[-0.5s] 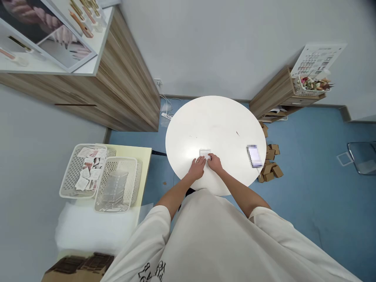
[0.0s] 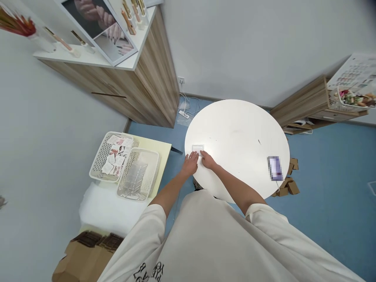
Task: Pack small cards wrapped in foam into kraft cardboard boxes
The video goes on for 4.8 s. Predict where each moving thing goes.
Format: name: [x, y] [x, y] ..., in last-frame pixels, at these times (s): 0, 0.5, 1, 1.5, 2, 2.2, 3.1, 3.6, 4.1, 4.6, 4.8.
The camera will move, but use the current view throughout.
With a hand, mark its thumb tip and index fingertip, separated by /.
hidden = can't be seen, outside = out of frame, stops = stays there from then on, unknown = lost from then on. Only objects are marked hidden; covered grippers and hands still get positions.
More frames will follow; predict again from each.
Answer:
kraft cardboard box: hidden [90, 261] [90, 261] [90, 261] [90, 261] [97, 259] [91, 267] [63, 268] [161, 198] [231, 178] [238, 173]
left hand: [196, 164]/[199, 154] [194, 163]/[197, 153] [204, 186]/[203, 175] [178, 222]/[174, 210] [114, 278]/[109, 270] outside/[103, 281] outside outside [153, 256]/[160, 239] [225, 200]/[235, 189] [231, 185]/[243, 177]
right hand: [204, 158]/[200, 151] [205, 163]/[203, 156] [216, 185]/[212, 180] [192, 213]/[187, 209] [126, 261]/[121, 259] [113, 275]/[106, 273] outside/[94, 279] outside [182, 221]/[173, 207] [252, 194]/[247, 182] [257, 185]/[254, 173]

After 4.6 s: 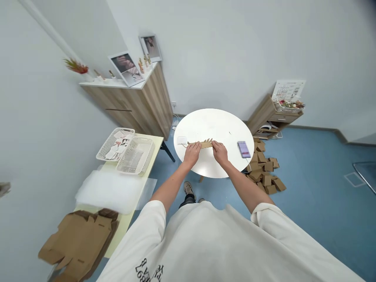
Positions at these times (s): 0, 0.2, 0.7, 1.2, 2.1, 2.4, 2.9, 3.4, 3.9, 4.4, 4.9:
kraft cardboard box: [203, 144] [208, 142] [207, 134] [206, 143] stops
left hand: [197, 151]/[203, 143] [201, 144]/[208, 138] [199, 141]/[206, 137] [198, 153]/[203, 151] [203, 152]/[206, 145] [203, 151]/[207, 144] [203, 150]/[206, 146] [193, 147]/[190, 144] [201, 149]/[200, 146] stops
right hand: [214, 147]/[211, 141] [219, 143]/[217, 137] [215, 142]/[214, 139] [212, 155]/[210, 153] [214, 141]/[214, 139] [216, 137]/[213, 139] [208, 149]/[209, 141] stops

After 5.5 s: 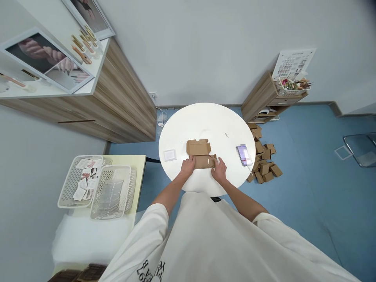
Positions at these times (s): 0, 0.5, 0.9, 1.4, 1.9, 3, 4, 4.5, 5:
small clear plastic card case: [170, 155] [170, 155] [170, 155] [170, 155] [170, 155] [170, 155] [201, 161] stops
left hand: [192, 168]/[196, 158] [192, 168]/[195, 160] [192, 168]/[195, 160] [192, 169]/[194, 162] [192, 169]/[194, 163] [170, 156]/[167, 156] [199, 166]/[201, 163] [198, 167]/[201, 164] [186, 146]/[187, 149]
right hand: [214, 169]/[214, 158] [213, 165]/[211, 159] [206, 166]/[207, 158] [206, 171]/[207, 164] [208, 168]/[204, 157] [208, 167]/[203, 156] [208, 167]/[205, 156] [208, 162]/[207, 155] unknown

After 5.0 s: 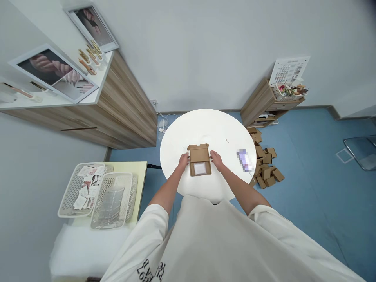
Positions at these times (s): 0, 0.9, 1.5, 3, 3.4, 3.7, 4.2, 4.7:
left hand: [188, 153]/[188, 155] [191, 160]/[192, 163] [192, 178]/[192, 168] [188, 164]/[191, 159] stops

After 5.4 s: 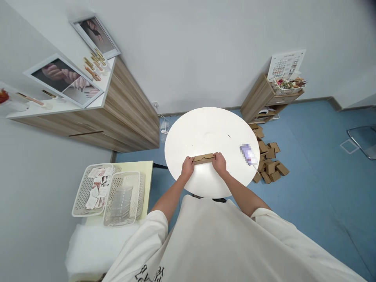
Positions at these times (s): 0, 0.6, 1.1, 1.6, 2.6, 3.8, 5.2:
kraft cardboard box: [203, 158] [203, 159] [203, 159] [203, 165] [201, 168] [289, 159] hidden
left hand: [193, 162]/[196, 158] [194, 163]/[196, 159] [194, 161]/[193, 156] [194, 171]/[192, 162] [197, 177]/[195, 167] [284, 167]/[279, 157] [254, 170]/[249, 161]
right hand: [216, 158]/[213, 156] [215, 159]/[212, 156] [214, 156]/[213, 152] [213, 168]/[212, 160] [210, 174]/[211, 166] [300, 164]/[297, 160] [269, 164]/[263, 159]

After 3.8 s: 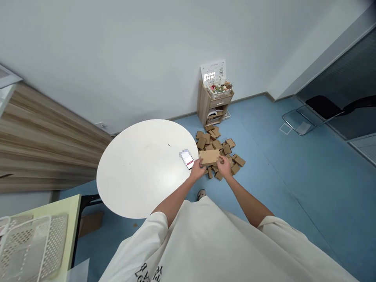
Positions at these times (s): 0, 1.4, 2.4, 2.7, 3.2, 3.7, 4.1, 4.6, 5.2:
left hand: [206, 167]/[203, 158] [177, 177]/[174, 169] [85, 247]/[82, 239] [61, 261]/[58, 253] outside outside outside outside outside
right hand: [218, 160]/[218, 157] [191, 168]/[189, 164] [100, 226]/[99, 223] [77, 236]/[73, 236] [18, 258]/[13, 258] [15, 257]/[13, 251] [19, 255]/[14, 251] [13, 253]/[11, 251] [21, 262]/[21, 253]

